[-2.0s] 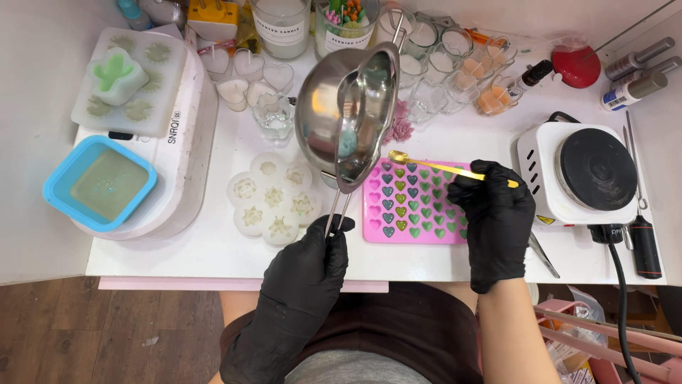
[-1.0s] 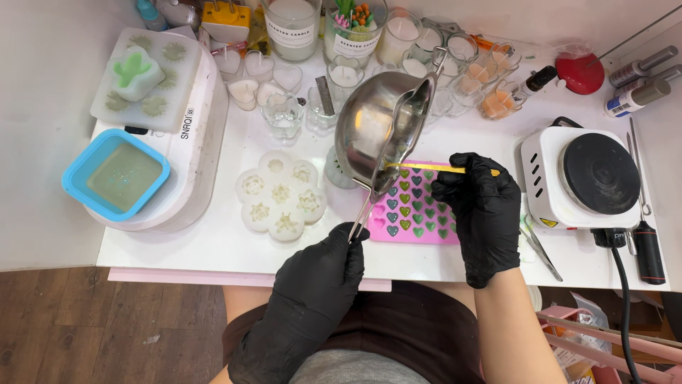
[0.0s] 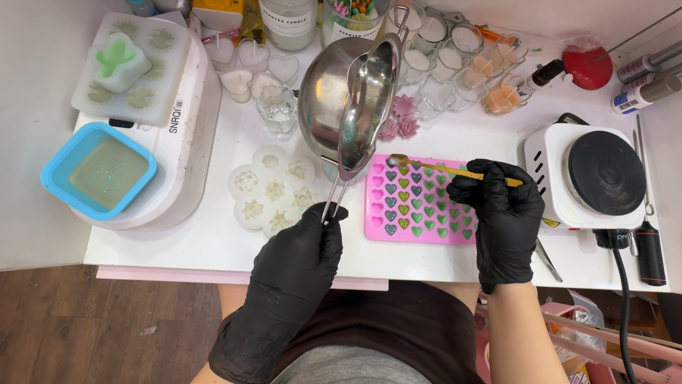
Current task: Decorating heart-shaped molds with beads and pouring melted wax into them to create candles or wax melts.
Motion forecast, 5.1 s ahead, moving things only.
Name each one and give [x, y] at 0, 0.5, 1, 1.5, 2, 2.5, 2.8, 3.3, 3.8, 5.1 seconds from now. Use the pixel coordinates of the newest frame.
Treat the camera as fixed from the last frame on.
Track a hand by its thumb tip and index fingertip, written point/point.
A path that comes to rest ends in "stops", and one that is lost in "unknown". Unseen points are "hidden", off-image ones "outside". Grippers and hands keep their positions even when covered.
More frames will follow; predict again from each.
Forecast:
steel melting pot: [348, 102] [360, 115] [384, 121] [362, 112] [348, 106] [353, 109] [381, 120] [391, 128] [354, 105] [382, 123]
long gold spoon: [454, 172] [462, 155] [445, 159] [450, 162] [453, 170] [455, 161] [452, 147] [442, 165] [460, 164] [455, 152]
left hand: [335, 230]/[337, 212] [336, 237]/[337, 218] [348, 242]/[347, 228] [337, 234]/[338, 215] [329, 232]/[331, 210] [333, 231]/[334, 214] [348, 241]/[350, 225] [351, 241]/[349, 232] [328, 230]/[329, 207] [343, 246]/[345, 230]
right hand: [494, 175]/[485, 166] [509, 163]/[491, 157] [486, 158]/[470, 152] [494, 161]/[478, 157] [493, 170]/[479, 167] [492, 167]/[477, 159] [493, 156]/[486, 146] [478, 159]/[459, 157] [506, 161]/[486, 159] [490, 157]/[486, 147]

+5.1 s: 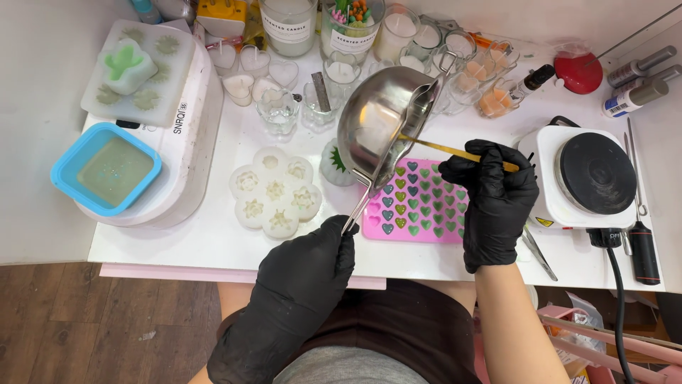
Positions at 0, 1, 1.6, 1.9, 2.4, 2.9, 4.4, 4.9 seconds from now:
steel melting pot: [385, 124] [361, 104] [361, 104] [362, 106] [371, 116] [383, 126] [388, 126] [390, 124]
long gold spoon: [456, 153] [456, 176] [451, 181] [450, 181] [463, 151] [436, 164] [453, 165] [451, 170]
left hand: [347, 244]/[349, 228] [332, 229]/[331, 208] [329, 226]/[330, 208] [329, 227]/[332, 205] [335, 233]/[334, 216] [341, 245]/[338, 232] [338, 240]/[336, 227] [341, 239]/[339, 232]
right hand: [491, 157]/[486, 147] [495, 173]/[482, 172] [479, 187]/[482, 177] [478, 189]/[484, 179] [513, 160]/[495, 153] [474, 162]/[457, 157] [492, 174]/[484, 162] [492, 179]/[487, 167]

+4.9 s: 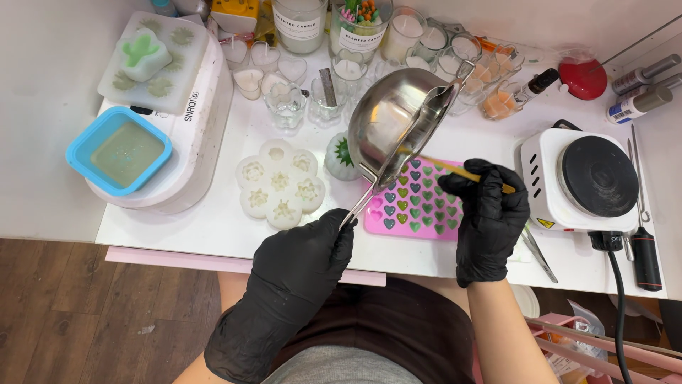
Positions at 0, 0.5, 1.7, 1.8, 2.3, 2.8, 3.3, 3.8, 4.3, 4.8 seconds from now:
steel melting pot: [396, 123] [397, 125] [393, 115] [375, 105] [355, 97] [360, 101] [461, 135] [628, 181] [629, 181] [625, 176]
long gold spoon: [455, 170] [464, 163] [449, 168] [459, 169] [447, 187] [449, 186] [598, 202] outside [627, 235] [635, 213]
pink wax flower: [411, 123] [411, 123] [411, 123] [411, 123] [411, 123] [411, 123] [411, 123] [411, 123] [411, 123] [487, 139]
left hand: [348, 233]/[345, 226] [346, 235]/[342, 229] [351, 228]/[346, 223] [340, 224]/[335, 215] [326, 222]/[325, 197] [326, 223]/[325, 201] [389, 234]/[397, 229] [539, 232]/[534, 251] [543, 210]/[528, 240] [383, 158]/[385, 141]
right hand: [495, 177]/[490, 166] [500, 177]/[499, 166] [480, 170]/[468, 166] [503, 174]/[492, 167] [477, 200]/[480, 190] [476, 195]/[476, 187] [679, 228]/[644, 229] outside [677, 261]/[669, 253] [666, 241]/[654, 231]

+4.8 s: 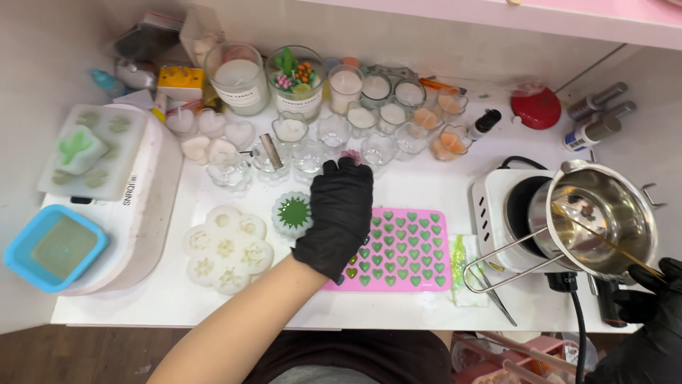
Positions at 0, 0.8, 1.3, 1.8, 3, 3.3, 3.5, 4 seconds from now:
long gold spoon: [616, 249] outside [663, 279] [610, 263] [606, 252] [608, 249] [616, 254] [614, 264]
pink wax flower: [444, 193] [575, 211] [557, 227] stops
pink wax flower: [344, 191] [344, 191] [344, 191] [344, 191] [543, 177] [570, 209] [588, 229] [588, 229]
left hand: [360, 195]/[360, 179] [564, 209]/[572, 197] [518, 143]/[528, 125] [310, 186]/[320, 164] [535, 192]/[535, 171] [550, 222]/[548, 204] [535, 185]/[530, 172] [331, 134]/[335, 130]
right hand: [648, 280]/[637, 268] outside outside [678, 288]/[679, 289] [649, 258]/[653, 256] [645, 265]/[654, 256] [655, 271]/[663, 261] [655, 275]/[648, 276]

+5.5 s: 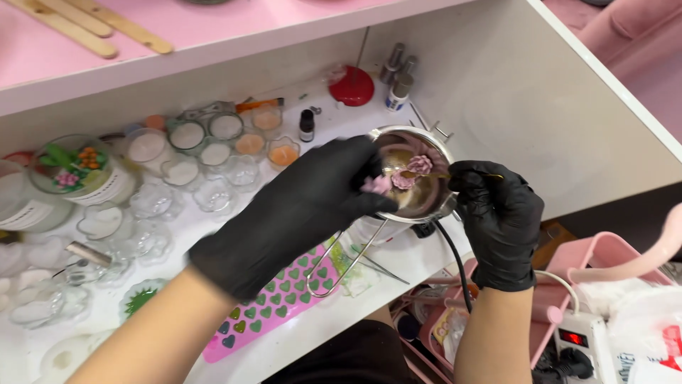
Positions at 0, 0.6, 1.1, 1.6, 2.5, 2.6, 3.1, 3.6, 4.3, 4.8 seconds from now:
long gold spoon: [450, 176] [462, 185] [449, 178] [466, 167] hidden hidden hidden hidden hidden hidden
metal tweezers: [382, 269] [382, 269] [382, 269] [382, 269] [271, 327] [275, 301] [228, 270] [221, 272] [221, 271] [234, 250]
left hand: [393, 207]/[377, 179] [355, 164]/[340, 154] [206, 329]/[200, 305] [254, 345]/[246, 329] [239, 359]/[220, 328] [205, 347]/[183, 323] [214, 340]/[206, 323] [212, 335]/[201, 317] stops
right hand: [469, 176]/[463, 169] [487, 183]/[482, 182] [481, 189]/[497, 168] [410, 248]/[413, 240] [289, 329]/[278, 312] [277, 293]/[272, 278] [242, 256]/[235, 252] [241, 257]/[233, 253] [240, 259]/[233, 252] [248, 247]/[245, 235]

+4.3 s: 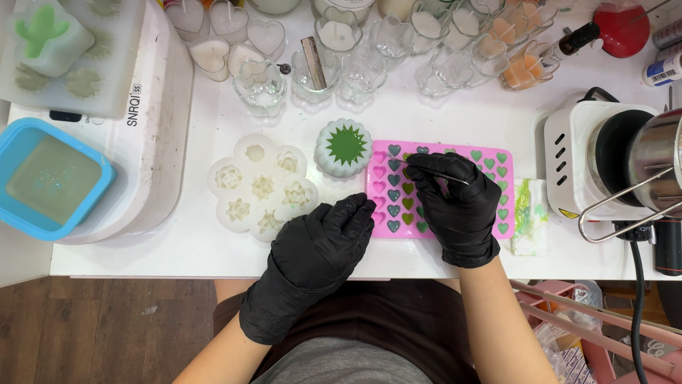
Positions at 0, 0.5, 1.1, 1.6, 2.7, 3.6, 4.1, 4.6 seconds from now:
metal tweezers: [435, 173] [453, 160] [462, 157] [473, 153] [455, 172] [448, 174] [446, 179] [444, 174]
right hand: [412, 170]/[422, 159] [426, 163]/[433, 150] [435, 163]/[441, 148] [446, 158]/[457, 142] [424, 176]/[427, 170] [429, 171]/[438, 170] [427, 173]/[429, 170] [428, 172]/[434, 172]

